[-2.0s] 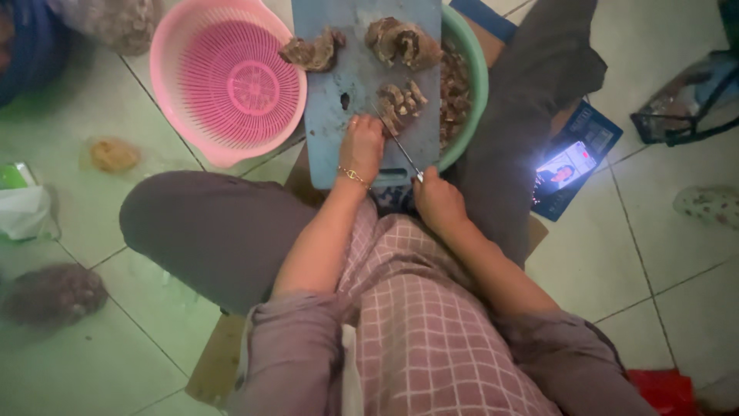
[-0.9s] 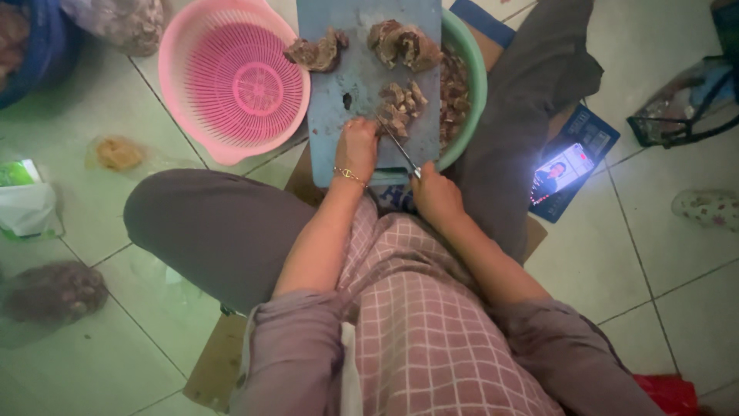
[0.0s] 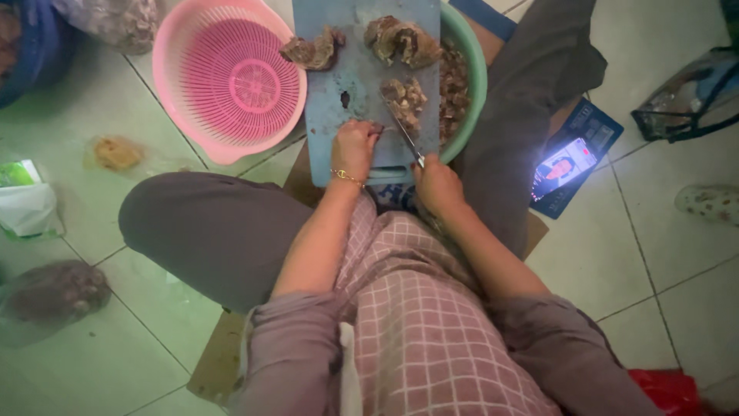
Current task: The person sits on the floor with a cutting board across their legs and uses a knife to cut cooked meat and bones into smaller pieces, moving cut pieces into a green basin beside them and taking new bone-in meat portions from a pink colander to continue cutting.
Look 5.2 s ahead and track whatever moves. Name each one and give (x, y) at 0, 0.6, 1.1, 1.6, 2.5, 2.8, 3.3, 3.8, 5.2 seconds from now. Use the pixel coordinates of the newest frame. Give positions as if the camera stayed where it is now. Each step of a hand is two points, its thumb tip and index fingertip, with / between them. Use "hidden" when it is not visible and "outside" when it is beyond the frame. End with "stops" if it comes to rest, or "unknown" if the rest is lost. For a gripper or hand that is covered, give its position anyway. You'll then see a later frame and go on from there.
kitchen knife: (412, 146) (385, 138) (401, 157) (383, 149) (607, 138) (543, 165) (509, 94) (452, 119) (465, 124)
left hand: (376, 137)/(375, 129) (372, 137)/(374, 134) (371, 138)/(373, 135) (359, 134)/(360, 131) (385, 163)/(370, 113) (391, 171)/(378, 125) (367, 133)/(372, 118) (382, 100)/(397, 82) (399, 135)/(410, 114)
right hand: (413, 166)/(426, 167) (393, 152)/(402, 154) (408, 173)/(421, 175) (390, 166)/(401, 166) (564, 161)/(580, 156) (527, 181)/(540, 166) (466, 139)/(477, 118) (435, 152)/(437, 134) (455, 154)/(464, 131)

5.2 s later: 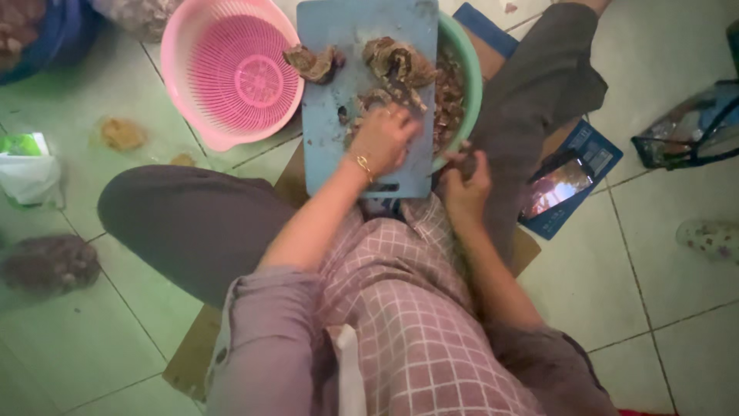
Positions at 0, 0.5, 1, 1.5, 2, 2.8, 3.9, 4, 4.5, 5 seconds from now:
kitchen knife: (465, 139) (460, 137) (569, 178) (515, 140) (423, 171) (421, 163) (430, 171) (478, 166) (647, 187) (566, 183)
left hand: (400, 145)/(412, 125) (402, 115)/(405, 97) (394, 156)/(390, 136) (388, 141)/(386, 130) (393, 137)/(389, 133) (386, 137)/(388, 129) (377, 138)/(382, 126) (377, 143)/(386, 130) (376, 88)/(383, 68) (382, 97)/(379, 89)
right hand: (454, 167)/(465, 145) (442, 165)/(448, 148) (550, 194)/(575, 177) (498, 166)/(500, 161) (428, 191)/(439, 193) (432, 191)/(441, 191) (444, 201)/(456, 195) (471, 202)/(482, 186) (599, 209)/(606, 201) (542, 209)/(564, 189)

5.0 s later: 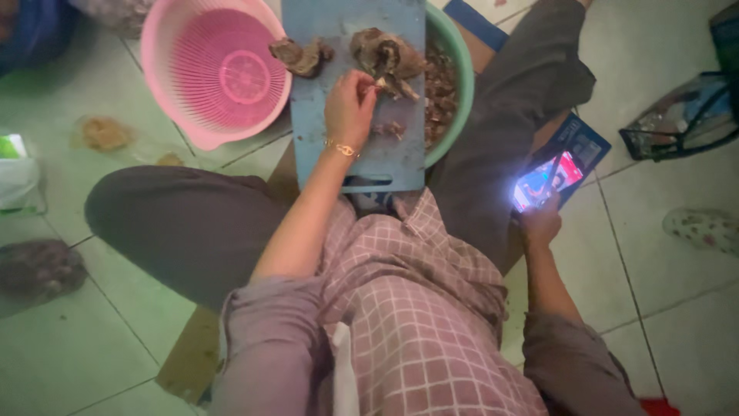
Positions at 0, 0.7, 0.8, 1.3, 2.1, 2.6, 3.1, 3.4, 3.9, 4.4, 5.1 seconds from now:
kitchen knife: (555, 176) (486, 146) (464, 145) (407, 152) (404, 156) (401, 163) (401, 174) (400, 179) (401, 178) (400, 178) (386, 171)
small piece of cooked meat: hidden (342, 114) (342, 114) (350, 104) (355, 124) (355, 140) (366, 140) (367, 142) (365, 144) (357, 144) (352, 145)
left hand: (372, 93)/(369, 84) (405, 138)/(409, 127) (404, 134)/(403, 121) (353, 102)/(348, 95) (364, 126)/(361, 118) (360, 149)/(347, 131) (366, 151)/(360, 142) (366, 152)/(362, 146) (360, 143)/(356, 138) (363, 158)/(352, 145) (351, 155)/(353, 150)
right hand: (532, 202)/(553, 181) (475, 173)/(481, 170) (458, 177)/(461, 174) (413, 178)/(423, 175) (410, 177)/(421, 174) (410, 186)/(425, 184) (412, 198)/(427, 197) (412, 204)/(426, 201) (412, 201)/(424, 198) (410, 199)/(423, 196) (403, 189)/(410, 187)

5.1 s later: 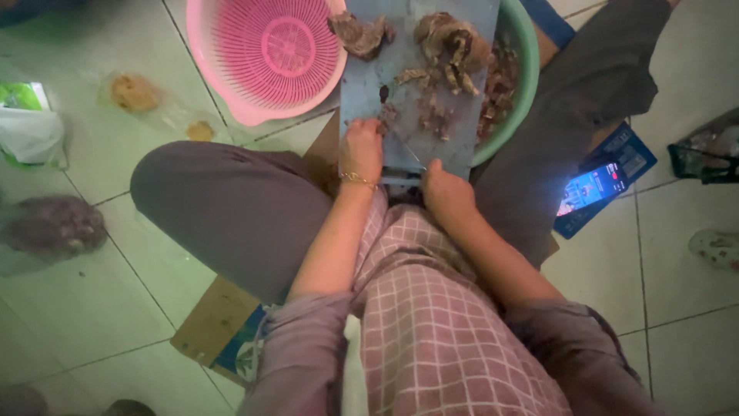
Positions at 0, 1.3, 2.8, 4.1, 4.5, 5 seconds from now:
kitchen knife: (413, 156) (411, 163) (420, 159) (419, 157) (425, 166) (414, 162)
small strip of cooked meat: (411, 75) (411, 75) (401, 120) (400, 123) stops
left hand: (378, 136)/(381, 130) (368, 127)/(368, 121) (395, 129)/(390, 118) (390, 132)/(391, 125) (387, 131)/(389, 123) (383, 132)/(386, 131)
right hand: (429, 177)/(436, 175) (429, 191)/(436, 185) (429, 181)/(441, 182) (431, 179)/(438, 176) (432, 192)/(448, 187) (427, 186)/(437, 185)

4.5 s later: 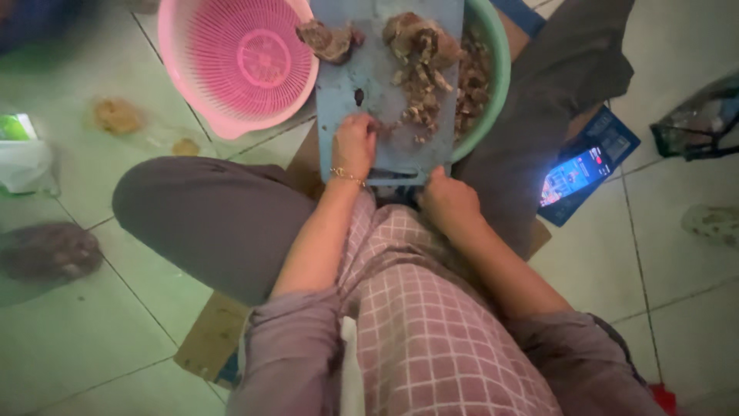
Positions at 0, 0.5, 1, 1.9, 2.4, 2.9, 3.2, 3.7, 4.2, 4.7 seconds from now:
kitchen knife: (413, 165) (402, 162) (408, 162) (614, 134) (411, 161) (411, 158) (406, 158) (432, 148) (478, 137) (614, 157)
small strip of cooked meat: (380, 127) (377, 126) (361, 107) hidden hidden hidden hidden hidden hidden hidden
small piece of cooked meat: hidden hidden hidden (386, 81) (364, 117) (368, 117) (370, 126) (379, 105) hidden hidden
left hand: (373, 133)/(374, 125) (369, 135)/(372, 133) (360, 116)/(356, 110) (385, 86)/(381, 70) (359, 118)/(351, 103) (367, 126)/(364, 124) (371, 130)/(367, 130) (377, 111)/(378, 106) (426, 83)/(427, 69) (354, 117)/(348, 104)
right hand: (423, 190)/(438, 184) (417, 185)/(427, 183) (420, 185)/(434, 182) (574, 171)/(616, 152) (424, 179)/(436, 174) (419, 176)/(434, 174) (422, 174)/(429, 171) (438, 171)/(452, 169) (469, 167)/(476, 173) (578, 175)/(590, 174)

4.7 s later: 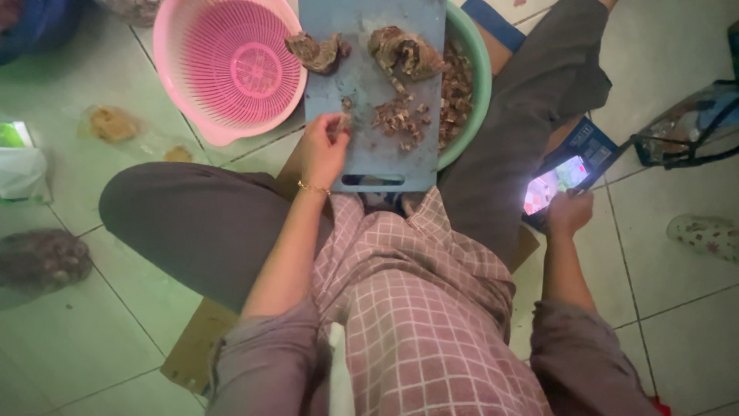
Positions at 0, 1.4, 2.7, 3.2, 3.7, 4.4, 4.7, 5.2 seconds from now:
kitchen knife: (600, 169) (438, 156) (420, 169) (421, 168) (426, 169) (412, 168) (421, 168) (394, 162)
large chunk of cooked meat: (405, 52) (405, 52) (405, 52) (405, 52) (405, 52) (405, 52) (405, 52) (397, 35)
small strip of cooked meat: (344, 122) (390, 122) (386, 131) (389, 131) (385, 131) (383, 132) (390, 114) hidden
left hand: (346, 129)/(340, 116) (389, 129)/(387, 122) (385, 137)/(379, 134) (382, 130)/(379, 129) (382, 133)/(380, 132) (374, 132)/(373, 130) (387, 118)/(387, 107) (382, 36)/(388, 21)
right hand: (566, 187)/(578, 186) (444, 181)/(457, 179) (428, 192)/(441, 191) (436, 192)/(442, 187) (440, 191)/(449, 188) (417, 197)/(434, 187) (431, 196)/(444, 196) (402, 184)/(413, 185)

